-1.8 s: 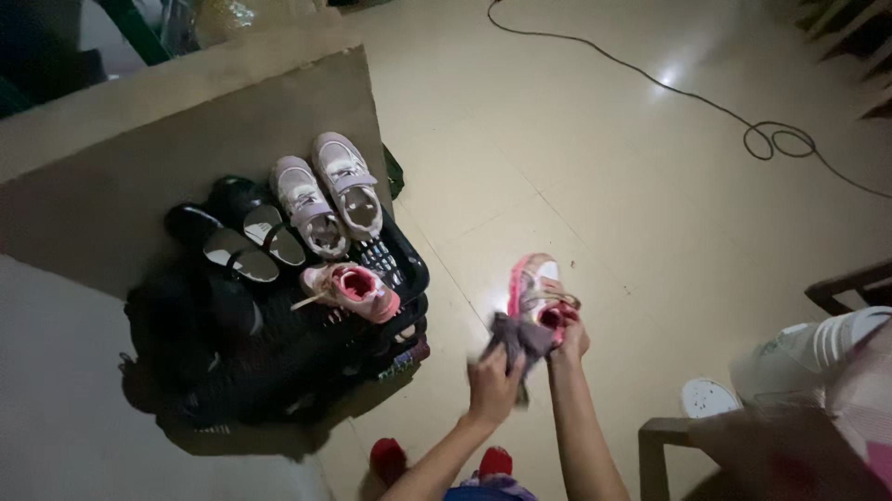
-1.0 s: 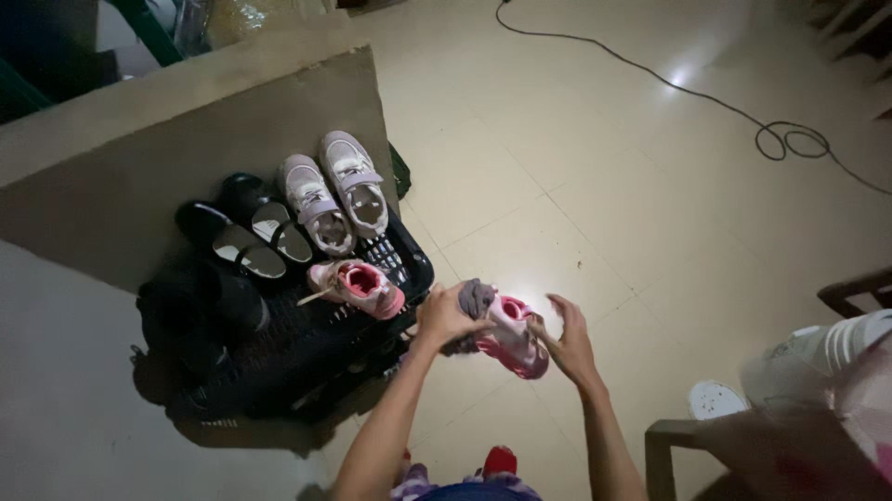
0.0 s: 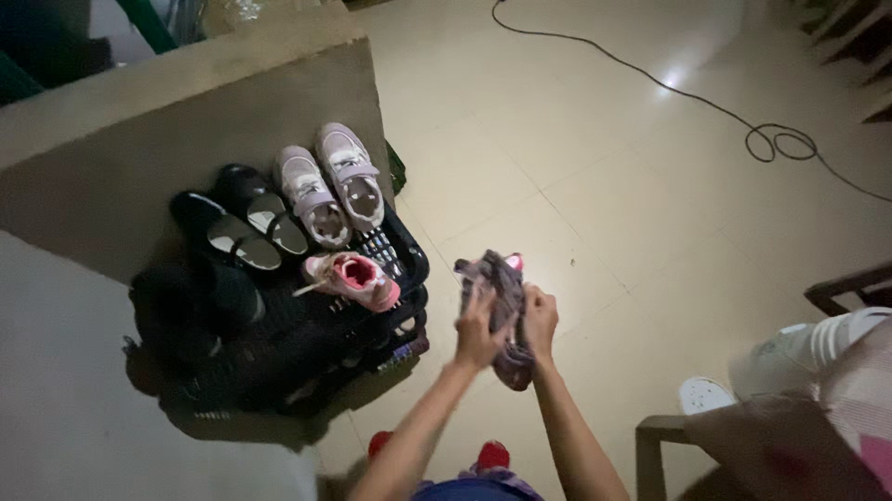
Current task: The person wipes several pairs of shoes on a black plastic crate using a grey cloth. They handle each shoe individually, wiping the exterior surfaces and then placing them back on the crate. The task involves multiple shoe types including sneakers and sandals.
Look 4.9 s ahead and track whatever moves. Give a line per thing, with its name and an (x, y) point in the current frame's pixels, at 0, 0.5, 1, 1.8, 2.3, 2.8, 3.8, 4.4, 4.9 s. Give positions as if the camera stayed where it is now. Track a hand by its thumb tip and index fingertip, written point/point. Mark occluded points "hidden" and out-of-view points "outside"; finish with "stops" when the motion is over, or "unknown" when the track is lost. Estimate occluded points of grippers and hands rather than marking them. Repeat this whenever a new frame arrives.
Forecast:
pink and white sneaker: (511, 327) (518, 298) (516, 286) (485, 324) (494, 296) (490, 268) (248, 323) (186, 367) (172, 367)
grey cloth: (492, 292) (493, 319) (505, 320) (429, 301) (489, 327) (473, 317) (266, 391) (232, 467) (193, 471)
left hand: (517, 314)/(497, 286) (502, 316)/(492, 298) (521, 350)/(506, 323) (428, 312)/(429, 304) (518, 356)/(503, 332) (496, 346)/(484, 321) (286, 373)/(248, 374) (232, 400)/(232, 418) (178, 395)/(204, 411)
right hand: (531, 285)/(524, 298) (540, 279)/(533, 297) (545, 283)/(534, 294) (498, 320)/(511, 301) (519, 304)/(520, 308) (519, 295)/(502, 291) (283, 334)/(281, 331) (219, 392)/(215, 402) (210, 284)/(211, 252)

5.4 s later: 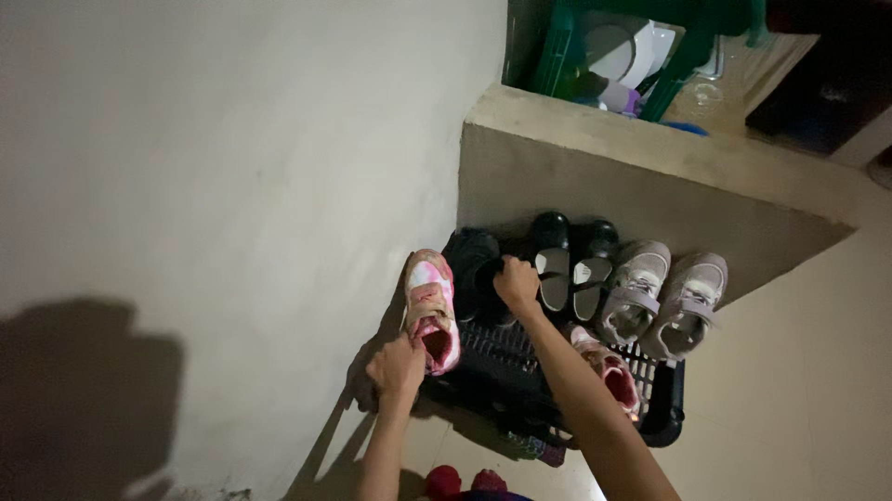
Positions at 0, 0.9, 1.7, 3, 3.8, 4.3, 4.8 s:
pink and white sneaker: (431, 310) (446, 269) (472, 240) (464, 267) stops
pink and white sneaker: (609, 373) (609, 373) (609, 373) (609, 373) (609, 387) (637, 406) (665, 408)
grey cloth: (372, 385) (380, 336) (415, 292) (415, 282) (510, 310) (626, 336) (630, 374)
black ankle boot: (492, 289) (517, 335) (519, 329) (511, 342) (542, 347) stops
left hand: (417, 337)/(407, 345) (429, 293)/(421, 296) (456, 260)/(443, 256) (456, 278)/(447, 263) (531, 267)/(514, 263) (645, 344)/(627, 302) (661, 392)/(646, 382)
right hand: (503, 271)/(506, 255) (527, 311)/(518, 300) (521, 325)/(518, 314) (514, 326)/(514, 322) (625, 382)/(653, 368) (658, 420)/(662, 397) (693, 423)/(717, 402)

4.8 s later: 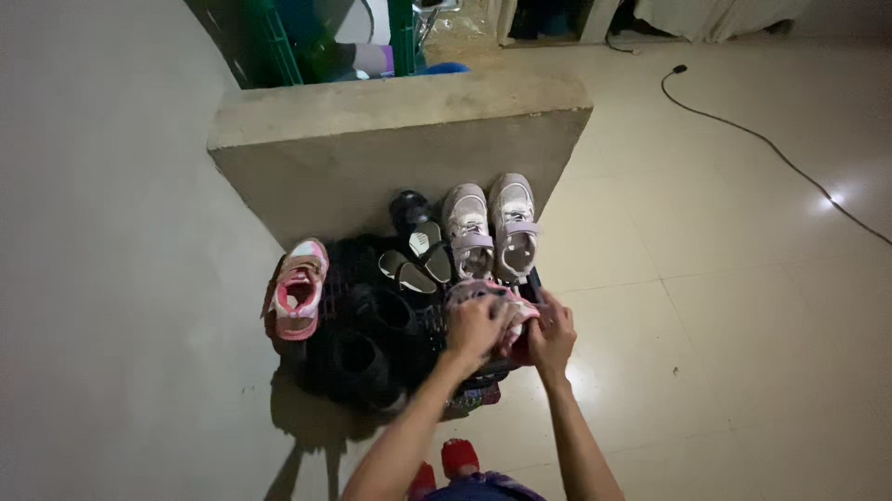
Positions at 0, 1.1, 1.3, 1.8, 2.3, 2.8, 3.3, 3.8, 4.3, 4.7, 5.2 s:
pink and white sneaker: (300, 288) (300, 288) (300, 288) (300, 288) (300, 288) (300, 288) (300, 288) (300, 288) (291, 272) (293, 258) (295, 252)
pink and white sneaker: (507, 317) (505, 287) (493, 298) (495, 268) (479, 256) (432, 258) (391, 268) (387, 271) (380, 251) (337, 250) (327, 250)
grey cloth: (478, 301) (438, 263) (444, 264) (430, 315) (459, 324) (424, 323) (401, 349) (379, 356) (349, 345) (335, 313) (282, 313)
left hand: (504, 303)/(494, 300) (443, 240)/(435, 247) (473, 262)/(461, 252) (410, 273)/(412, 291) (474, 327)/(458, 316) (413, 288)/(402, 291) (394, 293)/(379, 307) (411, 290)/(380, 281) (310, 294)/(315, 284) (297, 271)/(280, 254) (309, 268)/(278, 255)
right hand: (535, 315)/(543, 290) (551, 299)/(550, 280) (530, 299)/(525, 281) (527, 289)/(528, 283) (507, 287)/(509, 284) (482, 281)/(488, 264) (451, 281)/(442, 264) (427, 291)/(416, 278) (422, 231)/(424, 224) (374, 233)/(370, 219) (354, 239)/(351, 244)

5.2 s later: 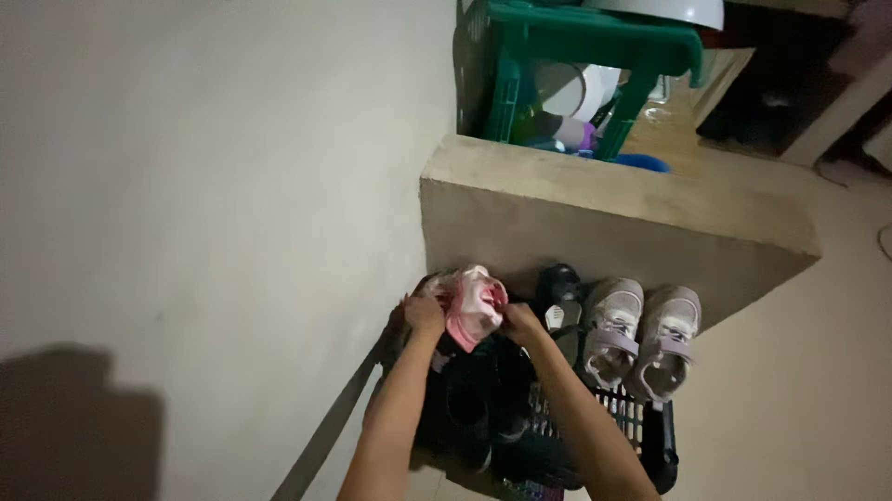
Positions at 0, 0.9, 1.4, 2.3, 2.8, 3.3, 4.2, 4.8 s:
pink and white sneaker: (474, 306) (487, 278) (476, 285) (479, 300) stops
grey cloth: (404, 341) (398, 341) (425, 356) (419, 397) (562, 403) (547, 414) (500, 449) (488, 467)
black ankle boot: (510, 404) (510, 404) (510, 404) (510, 404) (516, 402) (521, 401) (494, 387) (487, 394)
black ankle boot: (467, 417) (467, 417) (467, 417) (467, 417) (467, 417) (473, 423) (443, 396) (438, 400)
left hand: (442, 310)/(420, 288) (444, 298)/(408, 285) (446, 326)/(410, 285) (395, 352)/(401, 353) (552, 369)/(560, 362) (487, 388)/(474, 370) (456, 403)/(434, 372) (461, 436)/(422, 386)
right hand: (493, 300)/(488, 303) (488, 303)/(504, 293) (469, 313)/(483, 290) (538, 379)/(535, 357) (579, 386)/(559, 367) (565, 404)/(553, 400) (490, 410)/(500, 393) (479, 428)/(505, 387)

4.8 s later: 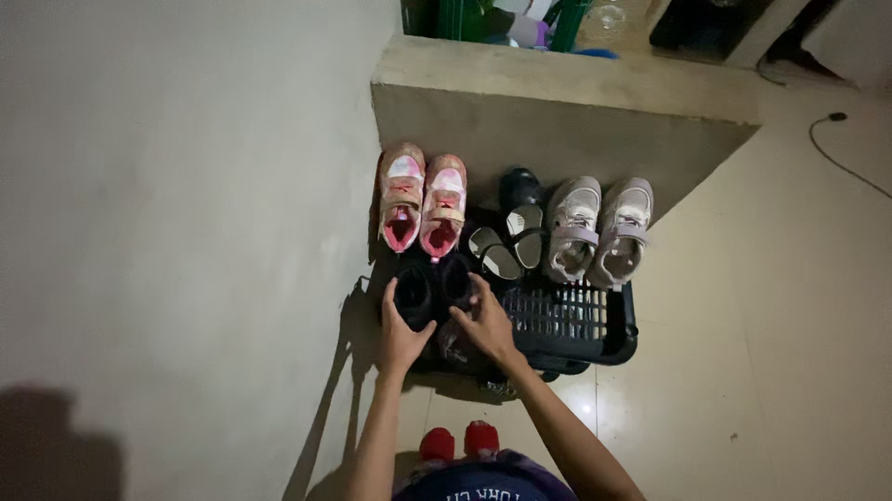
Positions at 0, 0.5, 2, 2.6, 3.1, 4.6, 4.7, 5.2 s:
grey cloth: (461, 342) (502, 353) (523, 294) (551, 270) (562, 232) (554, 263) (557, 258) (572, 258)
black Mary Jane shoe: (492, 250) (492, 250) (479, 197) stops
white and lilac sneaker: (573, 230) (573, 230) (573, 230) (573, 230) (568, 213) (557, 257) stops
white and lilac sneaker: (622, 232) (622, 232) (622, 232) (622, 232) (615, 226) (600, 264) stops
left hand: (435, 321)/(394, 280) (499, 281)/(488, 255) (483, 193)/(478, 185) (563, 242)/(543, 231) (556, 196)/(548, 194) (553, 269)/(536, 239) (555, 264)/(541, 235) (565, 231)/(557, 228)
right hand: (451, 311)/(472, 273) (507, 297)/(513, 276) (513, 265)/(516, 267) (547, 249)/(548, 248) (622, 247)/(659, 229) (602, 275)/(618, 249) (610, 268)/(632, 243) (588, 252)/(590, 235)

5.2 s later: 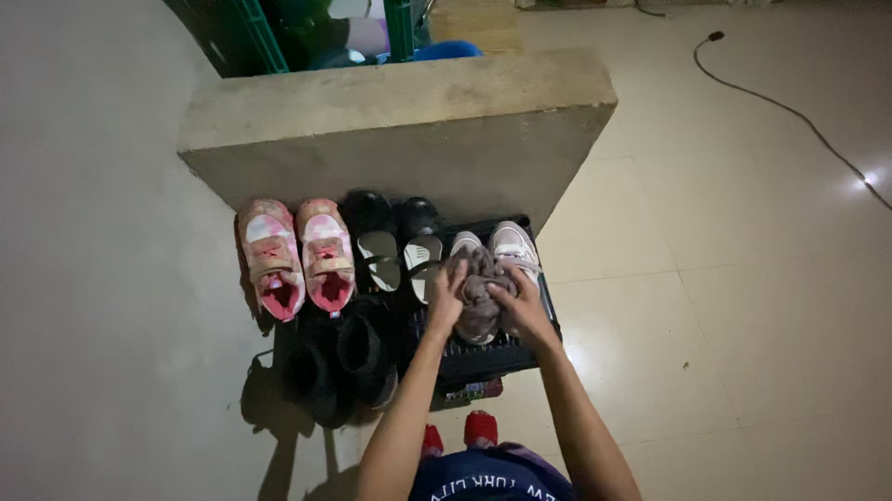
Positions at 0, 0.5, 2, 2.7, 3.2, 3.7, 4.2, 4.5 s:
grey cloth: (479, 289) (462, 334) (529, 350) (477, 351) (533, 355) (565, 328) (558, 337) (570, 304)
left hand: (465, 262)/(461, 255) (459, 305)/(459, 309) (518, 365)/(536, 342) (472, 360)/(471, 352) (536, 359)/(521, 342) (553, 325)/(547, 316) (550, 333)/(541, 319) (519, 356)/(512, 346)
right hand: (491, 284)/(491, 262) (482, 317)/(479, 314) (532, 353)/(552, 324) (535, 356)/(558, 326) (546, 353)/(553, 326) (559, 334)/(553, 330) (559, 332)/(555, 325) (577, 301)/(580, 294)

